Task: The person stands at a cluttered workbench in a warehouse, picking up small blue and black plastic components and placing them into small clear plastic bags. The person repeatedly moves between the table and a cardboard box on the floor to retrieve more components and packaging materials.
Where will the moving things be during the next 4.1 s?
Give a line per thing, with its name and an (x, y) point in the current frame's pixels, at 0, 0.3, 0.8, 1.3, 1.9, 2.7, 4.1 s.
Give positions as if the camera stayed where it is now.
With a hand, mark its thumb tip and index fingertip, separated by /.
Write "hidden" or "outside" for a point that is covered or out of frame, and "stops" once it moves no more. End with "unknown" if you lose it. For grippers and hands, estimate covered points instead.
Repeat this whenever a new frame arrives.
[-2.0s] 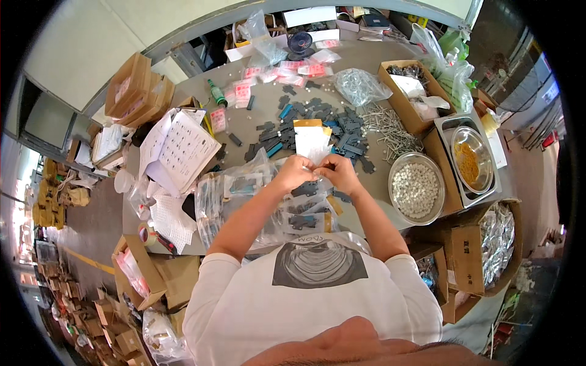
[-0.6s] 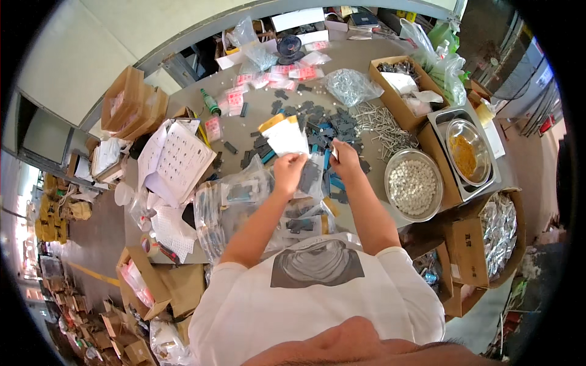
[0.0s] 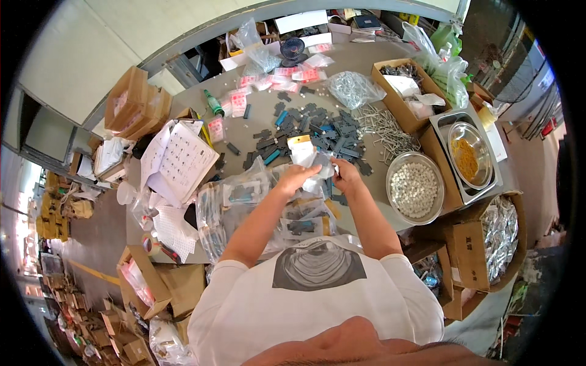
stack of white bags with gold headers: (301, 151) (309, 159) (311, 150) (283, 152) (318, 175) (319, 165) (315, 148)
small clear bag of blue and black parts: (320, 167) (321, 169) (317, 178) (302, 178) hidden hidden hidden
small clear bag of blue and black parts: (303, 226) (303, 226) (303, 226) (303, 226) (307, 219) (310, 205) (325, 182)
left hand: (316, 165)/(310, 178) (312, 165)/(313, 166) (316, 181)/(322, 163) (299, 171)/(300, 173) (318, 207)/(304, 203) (325, 194)/(321, 197) (325, 175)/(322, 175)
right hand: (331, 158)/(330, 159) (336, 155)/(335, 158) (324, 156)/(323, 161) (324, 208)/(330, 206) (324, 208)/(322, 202) (327, 185)/(329, 178) (332, 157)/(329, 161)

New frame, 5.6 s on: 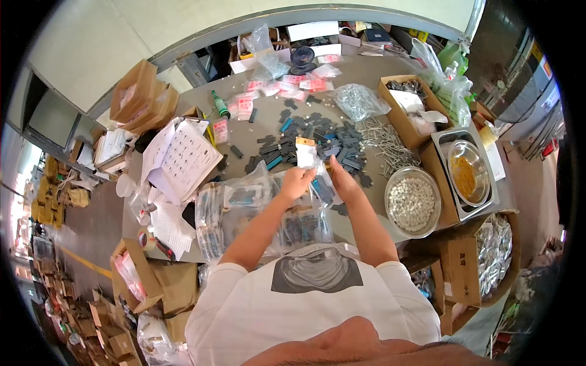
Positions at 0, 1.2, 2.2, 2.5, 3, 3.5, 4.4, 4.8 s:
stack of white bags with gold headers: (307, 155) (301, 174) (210, 304) (182, 365) hidden hidden hidden hidden
small clear bag of blue and black parts: (321, 188) (311, 222) hidden hidden hidden hidden hidden hidden
large clear plastic bag: (242, 209) (242, 209) (242, 209) (242, 209) (242, 209) (242, 209) (242, 209) (236, 222)
left hand: (316, 171)/(308, 181) (309, 190)/(315, 195) (215, 313)/(214, 318) outside (161, 323)/(158, 324) (161, 325)/(160, 323) (187, 307)/(177, 308) (266, 250)/(260, 243)
right hand: (327, 163)/(321, 164) (325, 204)/(319, 198) (221, 293)/(213, 287) (220, 308)/(218, 305) (230, 297)/(230, 293) (230, 296)/(232, 293) (273, 233)/(274, 228) (263, 202)/(257, 187)

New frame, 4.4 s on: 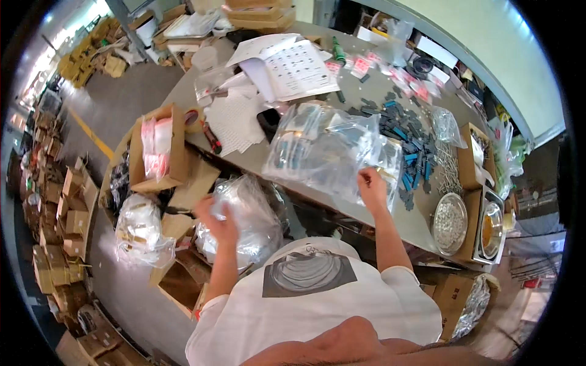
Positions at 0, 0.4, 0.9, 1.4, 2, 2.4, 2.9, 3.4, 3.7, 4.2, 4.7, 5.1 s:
bundle of filled clear bags: hidden hidden (348, 149) (383, 164) (389, 155) (376, 169) (372, 179) stops
small clear bag of blue and black parts: hidden hidden hidden hidden hidden hidden hidden hidden (389, 156) (378, 157) (377, 155) (387, 148)
left hand: (225, 206)/(215, 201) (356, 186)/(358, 177) (346, 174)/(348, 166) (375, 174)/(368, 148) (383, 173)/(385, 138) (370, 190)/(376, 156) (360, 187)/(379, 161) (370, 178)/(374, 159) (373, 165)/(373, 154) (381, 155)/(379, 150) (390, 153)/(382, 153) (393, 146)/(386, 144)
right hand: (359, 177)/(360, 174) (358, 147)/(361, 132) (351, 151)/(350, 128) (390, 179)/(390, 168) (393, 175)/(393, 164) (382, 171)/(386, 167) (419, 166)/(417, 163) (488, 221)/(496, 219) (402, 176)/(406, 161) (389, 151)/(391, 150) (394, 148)/(395, 143) (400, 142)/(401, 141)

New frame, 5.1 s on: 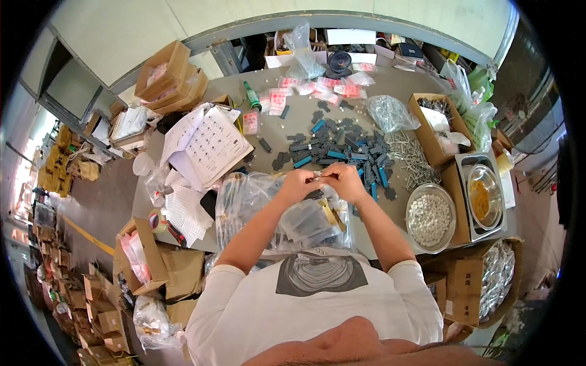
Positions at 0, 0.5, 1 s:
small clear bag of blue and black parts: (314, 190) (328, 185) (340, 180)
left hand: (320, 184)/(313, 184) (326, 178)/(324, 177) (341, 167)/(340, 164)
right hand: (324, 178)/(325, 176) (331, 170)/(333, 173) (360, 155)/(359, 160)

